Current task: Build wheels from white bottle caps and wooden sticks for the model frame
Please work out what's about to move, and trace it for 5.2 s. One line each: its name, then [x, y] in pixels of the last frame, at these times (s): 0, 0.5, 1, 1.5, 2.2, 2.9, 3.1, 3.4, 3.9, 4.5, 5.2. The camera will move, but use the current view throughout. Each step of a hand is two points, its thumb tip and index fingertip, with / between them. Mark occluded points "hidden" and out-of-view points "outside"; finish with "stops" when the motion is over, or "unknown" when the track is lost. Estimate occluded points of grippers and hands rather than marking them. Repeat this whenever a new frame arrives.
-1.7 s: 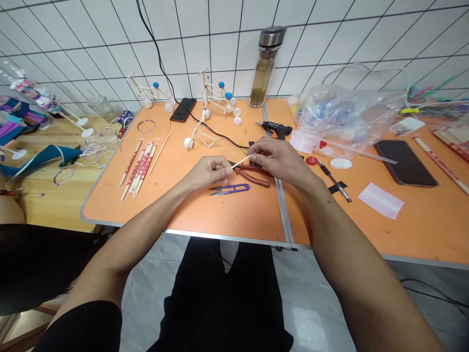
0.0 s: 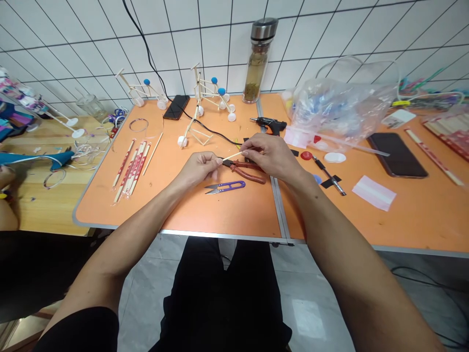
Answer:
short wooden stick: [232, 156] [232, 156] [231, 154] [236, 143] [249, 107] [238, 117] stops
left hand: [231, 159]/[218, 169] [228, 157]/[218, 167] [229, 160]/[220, 166] [224, 147]/[223, 165] [229, 152]/[222, 172] [232, 154]/[225, 174] stops
right hand: [243, 152]/[241, 156] [242, 153]/[240, 157] [243, 146]/[238, 151] [249, 145]/[246, 150] [253, 120]/[249, 112] [236, 127]/[239, 104] [237, 125]/[239, 104] [235, 125]/[236, 105] [230, 124]/[234, 107] stops

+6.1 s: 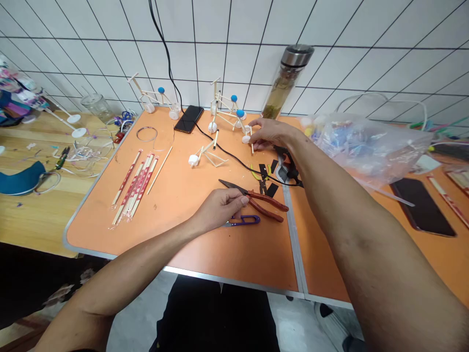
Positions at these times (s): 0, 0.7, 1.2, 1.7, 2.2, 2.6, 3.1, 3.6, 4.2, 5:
short wooden stick: [251, 140] [252, 140] [252, 140] [253, 140] [257, 154] [262, 158] [252, 142] stops
left hand: [253, 197]/[242, 212] [253, 197]/[240, 212] [253, 198]/[242, 212] [254, 197]/[242, 212] [252, 194]/[242, 206] [253, 191]/[239, 202] [251, 193]/[241, 205] stops
right hand: [239, 145]/[246, 129] [243, 146]/[245, 131] [242, 145]/[244, 130] [243, 147]/[245, 131] [251, 161]/[248, 130] [256, 168]/[257, 136] [243, 148]/[248, 129] [243, 147]/[247, 129] [242, 147]/[246, 131] [242, 147]/[243, 132]

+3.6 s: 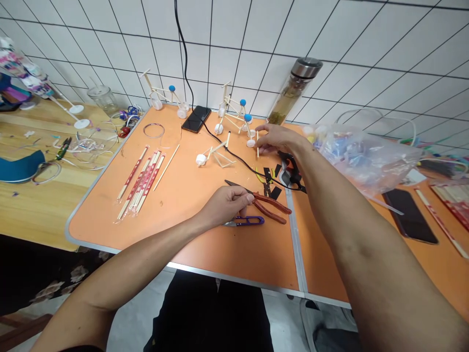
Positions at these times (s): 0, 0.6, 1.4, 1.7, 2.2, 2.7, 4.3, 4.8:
short wooden stick: [257, 145] [257, 145] [257, 144] [257, 145] [259, 143] [277, 168] [286, 173] [289, 174]
left hand: [256, 195]/[251, 207] [257, 196]/[250, 207] [258, 196]/[250, 207] [257, 196]/[250, 207] [256, 195]/[248, 207] [260, 191]/[245, 201] [221, 122]/[224, 111] [225, 116]/[226, 108]
right hand: [249, 150]/[253, 132] [248, 149]/[252, 135] [248, 150]/[249, 135] [247, 150]/[250, 136] [251, 148]/[254, 131] [275, 176]/[274, 152] [284, 177]/[281, 169] [287, 175]/[284, 174]

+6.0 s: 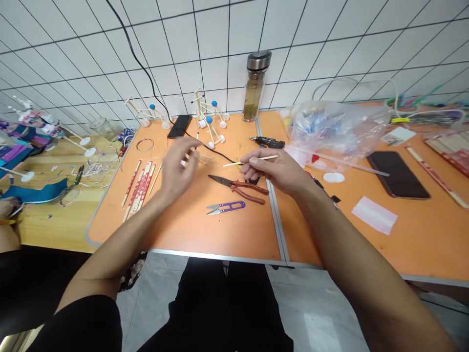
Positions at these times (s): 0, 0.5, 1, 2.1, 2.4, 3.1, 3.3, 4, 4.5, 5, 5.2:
short wooden stick: [251, 160] [234, 181] [226, 185] [216, 139] stops
left hand: [199, 150]/[200, 145] [215, 191]/[216, 198] [217, 191]/[216, 196] [200, 140]/[200, 137] [203, 143]/[205, 142] stops
right hand: [245, 158]/[242, 162] [253, 175]/[256, 167] [239, 177]/[237, 180] [229, 130]/[225, 133] stops

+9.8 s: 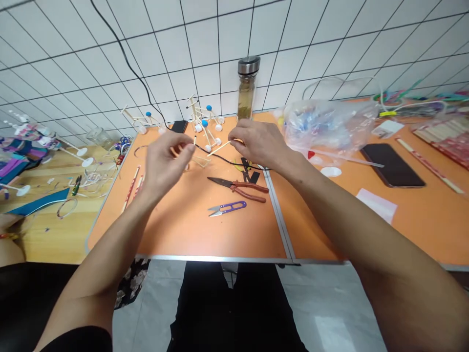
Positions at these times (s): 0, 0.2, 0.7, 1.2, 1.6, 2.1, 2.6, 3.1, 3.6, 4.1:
short wooden stick: [219, 148] [221, 161] [216, 185] [202, 185] [196, 181] [212, 160] [225, 136] [236, 150] [238, 154] [239, 155]
red-handled pliers: [239, 187] [239, 187] [239, 187] [239, 187] [232, 186] [252, 162] [249, 158] [245, 158] [246, 162] [246, 164]
left hand: [191, 143]/[190, 146] [218, 159]/[215, 162] [227, 184]/[223, 182] [199, 195]/[195, 195] [194, 190]/[190, 191] [212, 171]/[207, 172] [226, 144]/[219, 146] [237, 157]/[228, 159] [237, 160]/[231, 162] [238, 163]/[230, 163]
right hand: [233, 139]/[227, 143] [230, 155]/[225, 158] [236, 174]/[231, 174] [244, 184]/[238, 172] [240, 190]/[240, 183] [249, 172]/[243, 176] [245, 166]/[241, 170] [244, 172]/[242, 171] [248, 174]/[242, 164] [248, 174]/[244, 171]

